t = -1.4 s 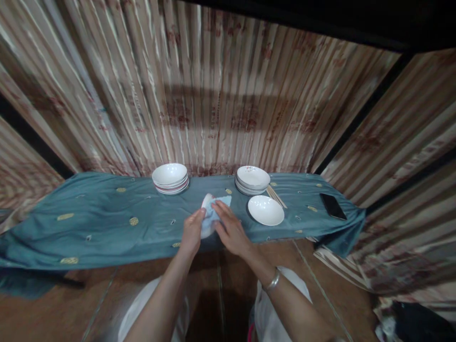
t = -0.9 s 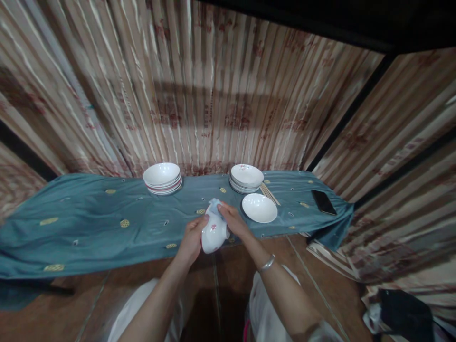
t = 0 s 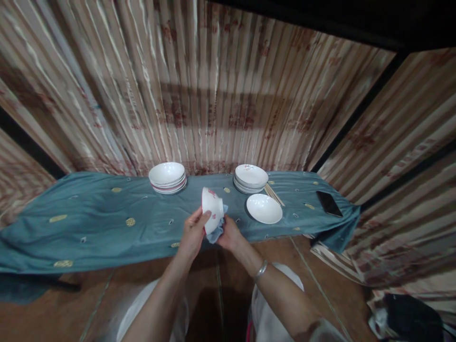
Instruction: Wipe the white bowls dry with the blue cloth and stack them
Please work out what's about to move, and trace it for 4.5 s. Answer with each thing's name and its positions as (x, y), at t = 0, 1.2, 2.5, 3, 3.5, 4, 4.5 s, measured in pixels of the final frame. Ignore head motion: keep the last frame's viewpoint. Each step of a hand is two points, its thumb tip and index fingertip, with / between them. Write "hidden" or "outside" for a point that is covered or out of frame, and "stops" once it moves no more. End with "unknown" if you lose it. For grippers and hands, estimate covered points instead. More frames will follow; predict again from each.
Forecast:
light blue cloth: (217, 229) hidden (229, 198) (234, 207) (241, 217) (259, 214) (285, 211)
white bowl with red rim: (212, 209) (210, 204) (235, 219) (223, 209) (217, 207) (238, 204) (261, 202)
left hand: (213, 213)/(213, 206) (219, 219)/(219, 212) (238, 241)/(245, 236) (230, 230)/(237, 221) (223, 225)/(232, 219) (245, 223)/(244, 205) (253, 216)/(240, 196)

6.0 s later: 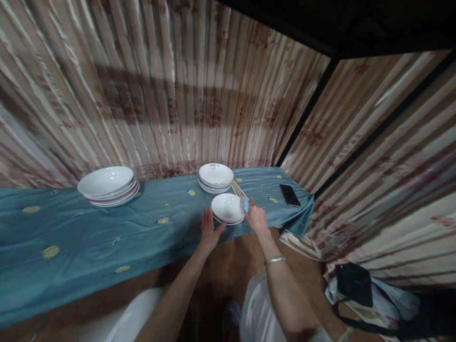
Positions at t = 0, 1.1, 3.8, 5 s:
light blue cloth: (246, 205) (233, 197) (124, 194) (162, 229)
white bowl with red flower pattern: (107, 181) (107, 181) (94, 180) (163, 224)
left hand: (224, 223)/(212, 207) (215, 222)/(202, 209) (98, 200)/(74, 198) (152, 236)/(154, 230)
right hand: (245, 209)/(249, 205) (231, 202)/(235, 193) (114, 181)/(119, 186) (167, 222)/(166, 213)

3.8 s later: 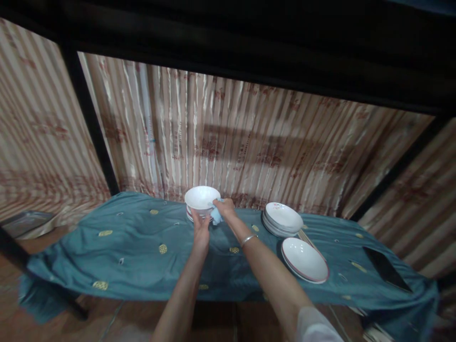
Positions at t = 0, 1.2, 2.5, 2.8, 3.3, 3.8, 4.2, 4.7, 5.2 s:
light blue cloth: (217, 214) (244, 255) (262, 243) (262, 259) (249, 259) (248, 240) (247, 238) (254, 244) (246, 250)
white bowl with red flower pattern: (202, 199) (241, 251) (251, 251) (253, 253) (255, 253) stops
left hand: (208, 215)/(190, 209) (234, 259)/(231, 253) (243, 255)/(234, 245) (243, 255)/(237, 244) (243, 253)/(238, 243) (246, 256)/(240, 244) (246, 257)/(240, 244) (246, 257)/(240, 244) (247, 259)/(241, 248)
right hand: (214, 202)/(214, 206) (250, 250)/(247, 240) (257, 253)/(249, 239) (258, 264)/(250, 262) (249, 254)/(240, 249) (251, 247)/(245, 234) (252, 246)/(244, 234) (255, 241)/(252, 231) (253, 249)/(248, 250)

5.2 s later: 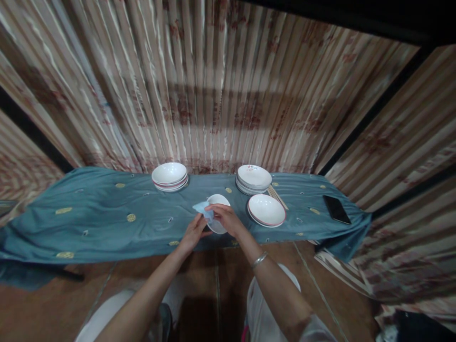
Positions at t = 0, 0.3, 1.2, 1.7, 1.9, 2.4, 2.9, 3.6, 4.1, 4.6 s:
light blue cloth: (204, 210) (209, 222) (224, 208) (220, 226) (216, 226) (213, 206) (228, 202) (224, 222) (211, 218) (225, 210)
right hand: (211, 208)/(207, 210) (211, 216)/(210, 218) (218, 212)/(211, 208) (216, 221)/(215, 228) (212, 218)/(212, 224) (215, 204)/(210, 203) (226, 204)/(220, 197) (227, 222)/(226, 225) (213, 220)/(203, 218) (222, 216)/(217, 207)

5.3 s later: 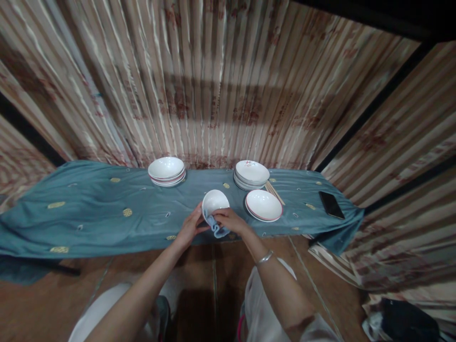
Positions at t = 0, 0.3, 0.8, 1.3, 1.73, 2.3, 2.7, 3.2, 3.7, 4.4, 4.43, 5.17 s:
light blue cloth: (217, 226) (206, 213) (206, 200) (206, 202) (220, 202) (218, 224) (210, 209) (220, 216) (217, 223) (228, 205) (229, 205) (227, 192)
white bowl with red flower pattern: (216, 208) (216, 207) (216, 208) (216, 208) (216, 210) (215, 209) (216, 209) (215, 209) (215, 206) (206, 208) (206, 208) (201, 201)
left hand: (202, 208)/(204, 201) (203, 209)/(205, 203) (208, 214)/(203, 202) (206, 213)/(203, 206) (207, 214)/(203, 207) (208, 214)/(204, 207) (208, 215)/(203, 207) (207, 215)/(202, 207) (204, 213)/(199, 203) (198, 219)/(195, 206) (200, 221)/(198, 207) (199, 202)/(199, 202)
right hand: (214, 218)/(207, 220) (209, 208)/(205, 208) (211, 199)/(206, 197) (211, 200)/(205, 199) (217, 203)/(212, 197) (213, 215)/(209, 220) (212, 210)/(205, 206) (217, 218)/(212, 215) (216, 219)/(214, 219) (232, 197)/(229, 201) (233, 196)/(229, 201) (228, 193)/(229, 189)

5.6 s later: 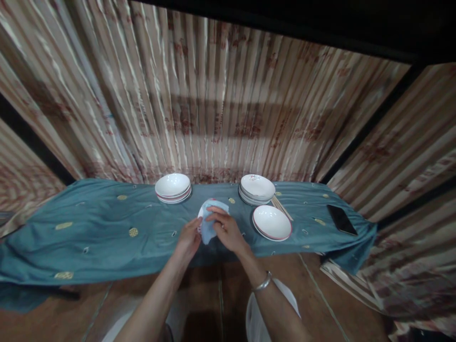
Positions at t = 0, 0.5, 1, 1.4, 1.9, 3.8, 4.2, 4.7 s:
light blue cloth: (210, 221) (207, 218) (224, 214) (218, 208) (211, 214) (220, 222) (221, 226) (228, 217)
white bowl with red flower pattern: (209, 214) (209, 214) (211, 219) (209, 220) (205, 222) (205, 214) (210, 212) (209, 219)
left hand: (205, 218)/(205, 219) (203, 218)/(206, 219) (201, 217)/(204, 218) (203, 218)/(206, 218) (201, 218)/(204, 217) (196, 211)/(202, 210) (202, 211)/(206, 209) (202, 211)/(205, 212)
right hand: (215, 223)/(204, 220) (205, 213)/(203, 202) (222, 205)/(215, 205) (218, 208)/(215, 201) (205, 224)/(202, 210) (217, 210)/(206, 209) (219, 210)/(208, 210) (222, 207)/(215, 208)

